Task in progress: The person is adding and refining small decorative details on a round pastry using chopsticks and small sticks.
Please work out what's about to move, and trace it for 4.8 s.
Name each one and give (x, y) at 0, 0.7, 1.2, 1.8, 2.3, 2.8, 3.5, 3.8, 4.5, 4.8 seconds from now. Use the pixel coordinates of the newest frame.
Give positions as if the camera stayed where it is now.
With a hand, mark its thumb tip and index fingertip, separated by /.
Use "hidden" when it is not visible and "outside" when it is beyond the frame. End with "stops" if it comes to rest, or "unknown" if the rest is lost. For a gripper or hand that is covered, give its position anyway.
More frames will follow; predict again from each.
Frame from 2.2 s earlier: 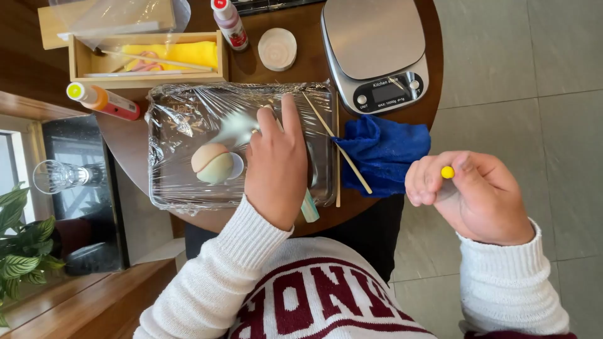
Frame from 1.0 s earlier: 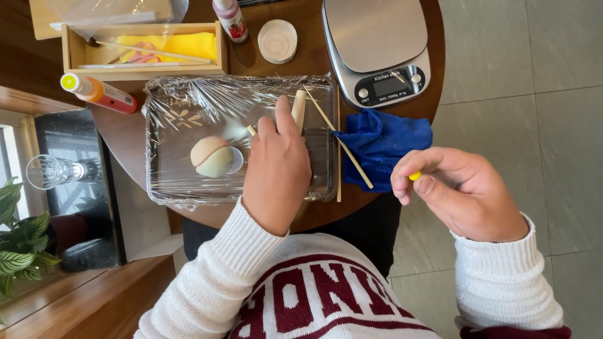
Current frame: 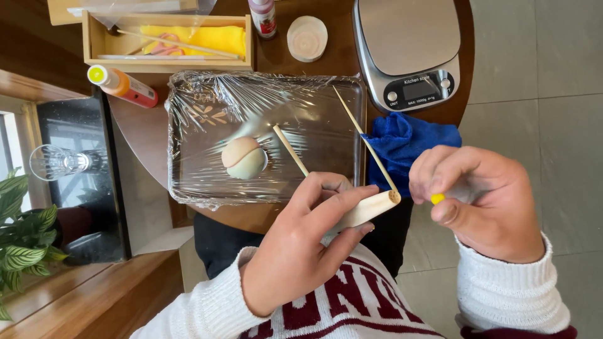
tapered wooden shaping stick with green end: (366, 211) (366, 212) (376, 215) (377, 217) (374, 217) (379, 221) (375, 222) (369, 217) stops
small yellow dough ball: (437, 199) (401, 210) (410, 214) (410, 219) (409, 220) (415, 224) (415, 222) (433, 192) (414, 205) (403, 211)
left hand: (365, 228)/(374, 186) (354, 219)/(364, 185) (359, 223)/(370, 188) (362, 224)/(373, 188) (359, 225)/(370, 189) (360, 223)/(374, 193) (357, 224)/(371, 195) (356, 230)/(363, 192) (350, 226)/(358, 190) (353, 225)/(361, 191)
right hand: (433, 210)/(436, 195) (405, 212)/(405, 205) (444, 220)/(434, 195) (419, 236)/(413, 209) (398, 223)/(406, 205) (405, 233)/(407, 211) (412, 231)/(408, 210) (437, 200)/(422, 184) (415, 215)/(407, 196) (401, 221)/(397, 197)

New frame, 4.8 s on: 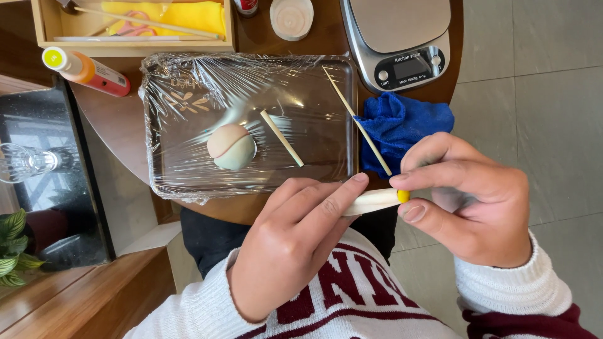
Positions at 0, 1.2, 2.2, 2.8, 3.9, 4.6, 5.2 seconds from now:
tapered wooden shaping stick with green end: (367, 202) (369, 200) (367, 195) (366, 197) (322, 109) (302, 129) (302, 129)
small yellow dough ball: (403, 196) (405, 199) (403, 191) (407, 196) (374, 141) (313, 172) (244, 208)
left hand: (352, 213)/(360, 177) (339, 203)/(359, 175) (337, 202)/(356, 172) (332, 205)/(357, 175) (329, 141)/(310, 93) (354, 174)/(351, 159) (234, 215)/(259, 192)
right hand: (402, 206)/(397, 181) (436, 187)/(399, 169) (414, 201)/(413, 182) (419, 194)/(405, 189) (378, 142)/(384, 133) (362, 163)/(359, 139) (302, 80)/(282, 69)

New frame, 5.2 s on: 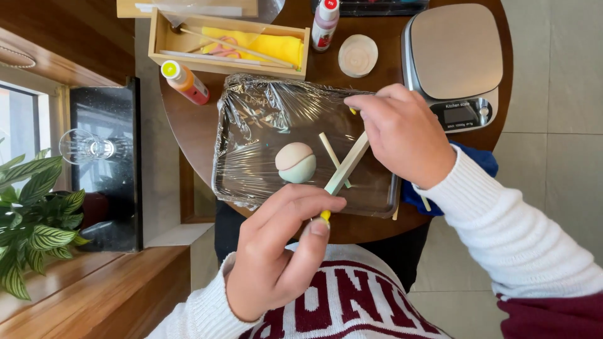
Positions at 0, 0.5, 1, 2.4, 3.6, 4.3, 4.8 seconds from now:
tapered wooden shaping stick with green end: (346, 167) (346, 167) (346, 167) (428, 225) (429, 236) (429, 232) (435, 235)
small yellow dough ball: (325, 216) (359, 210) (463, 199) (478, 226) (473, 249) (475, 247) (477, 245)
left hand: (320, 220)/(337, 204) (358, 215)/(368, 207) (389, 199)/(387, 166) (403, 225)/(424, 195) (400, 235)/(423, 207) (399, 231)/(422, 203) (401, 228)/(421, 204)
right hand: (365, 112)/(348, 100) (385, 202)/(375, 188) (478, 191)/(449, 207) (482, 232)/(467, 219) (485, 262)/(480, 237) (468, 263)/(470, 230) (464, 253)/(481, 229)

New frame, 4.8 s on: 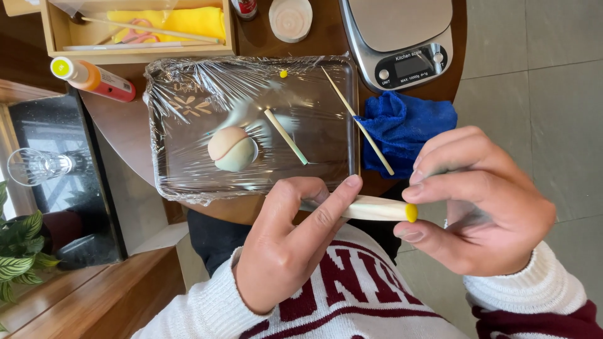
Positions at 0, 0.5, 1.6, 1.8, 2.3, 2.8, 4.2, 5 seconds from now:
tapered wooden shaping stick with green end: (367, 208) (364, 207) (359, 206) (344, 182) (327, 135) (308, 150) stops
small yellow dough ball: (412, 213) (409, 211) (430, 211) (434, 192) (383, 167) hidden (302, 201) (298, 193)
left hand: (340, 205)/(350, 177) (330, 205)/(346, 177) (334, 212)/(345, 181) (333, 197)/(332, 158) (323, 157)/(311, 123) (354, 187)/(350, 163) (295, 207)/(304, 196) (287, 197)/(302, 185)
right hand: (398, 224)/(414, 195) (400, 233)/(397, 189) (436, 225)/(427, 205) (443, 203)/(429, 188) (389, 171)/(383, 167) (359, 169)/(347, 179) (288, 74)/(286, 74) (298, 69)/(277, 65)

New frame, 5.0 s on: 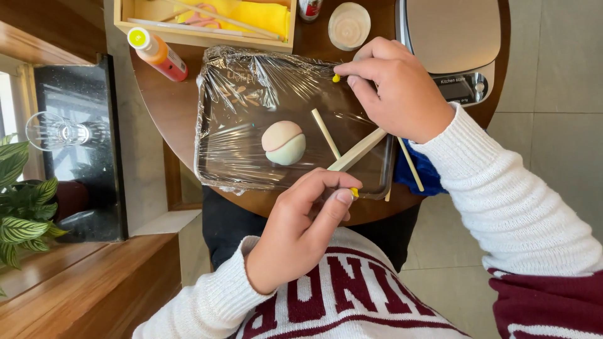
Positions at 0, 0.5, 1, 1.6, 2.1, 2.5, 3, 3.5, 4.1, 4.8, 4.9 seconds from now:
tapered wooden shaping stick with green end: (354, 153) (354, 153) (354, 153) (354, 153) (354, 153) (354, 153) (354, 153) (354, 153) (354, 153) (379, 138) (380, 142)
small yellow dough ball: (354, 192) (357, 192) (353, 190) (391, 191) (398, 189) (409, 176) (456, 161) (568, 163) (564, 189) (506, 192) (489, 188)
left hand: (345, 194)/(358, 186) (351, 197)/(356, 191) (344, 192)/(355, 187) (369, 192)/(382, 183) (379, 196)/(382, 191) (379, 197)/(385, 181) (352, 178)/(362, 200) (459, 189)/(468, 156) (460, 166)/(445, 158) (363, 155)/(365, 136) (366, 160)/(368, 129)
right hand: (355, 76)/(335, 69) (347, 76)/(337, 77) (352, 81)/(346, 78) (397, 191)/(390, 182) (403, 189)/(398, 178) (418, 173)/(401, 171) (460, 152)/(449, 173) (574, 160)/(552, 166) (564, 191)/(557, 191) (509, 199)/(499, 199) (489, 192)/(480, 194)

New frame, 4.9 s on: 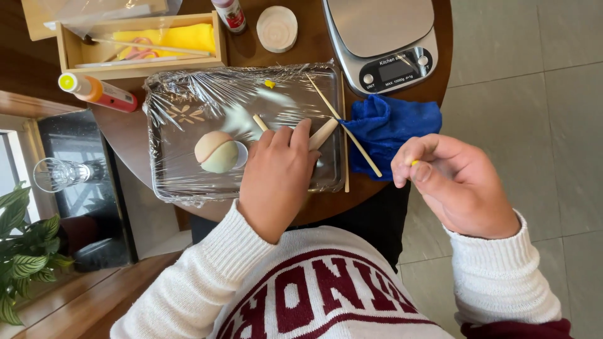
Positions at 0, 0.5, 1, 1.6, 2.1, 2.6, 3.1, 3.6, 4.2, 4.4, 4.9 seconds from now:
tapered wooden shaping stick with green end: (320, 135) (321, 189) (308, 200) (302, 216) (293, 227) (288, 226) (301, 206) (359, 191) (361, 146) (365, 149) (355, 189)
small yellow dough ball: (415, 163) (399, 169) (358, 190) (342, 214) (337, 226) (318, 202) (300, 180) (283, 173) (305, 151) (304, 154) (289, 166)
left hand: (313, 154)/(306, 123) (323, 204)/(319, 170) (314, 214)/(309, 179) (300, 221)/(300, 193) (297, 228)/(299, 200) (299, 231)/(294, 199) (329, 225)/(321, 186) (346, 204)/(322, 156) (253, 171)/(169, 114) (248, 157)/(185, 104) (255, 172)/(213, 114)
right hand: (413, 167)/(409, 171) (405, 165)/(382, 178) (364, 191)/(341, 184) (345, 216)/(339, 211) (360, 242)/(343, 205) (340, 253)/(333, 216) (439, 206)/(365, 175) (395, 220)/(394, 192) (407, 154)/(395, 135) (408, 154)/(393, 144) (417, 214)/(400, 183)

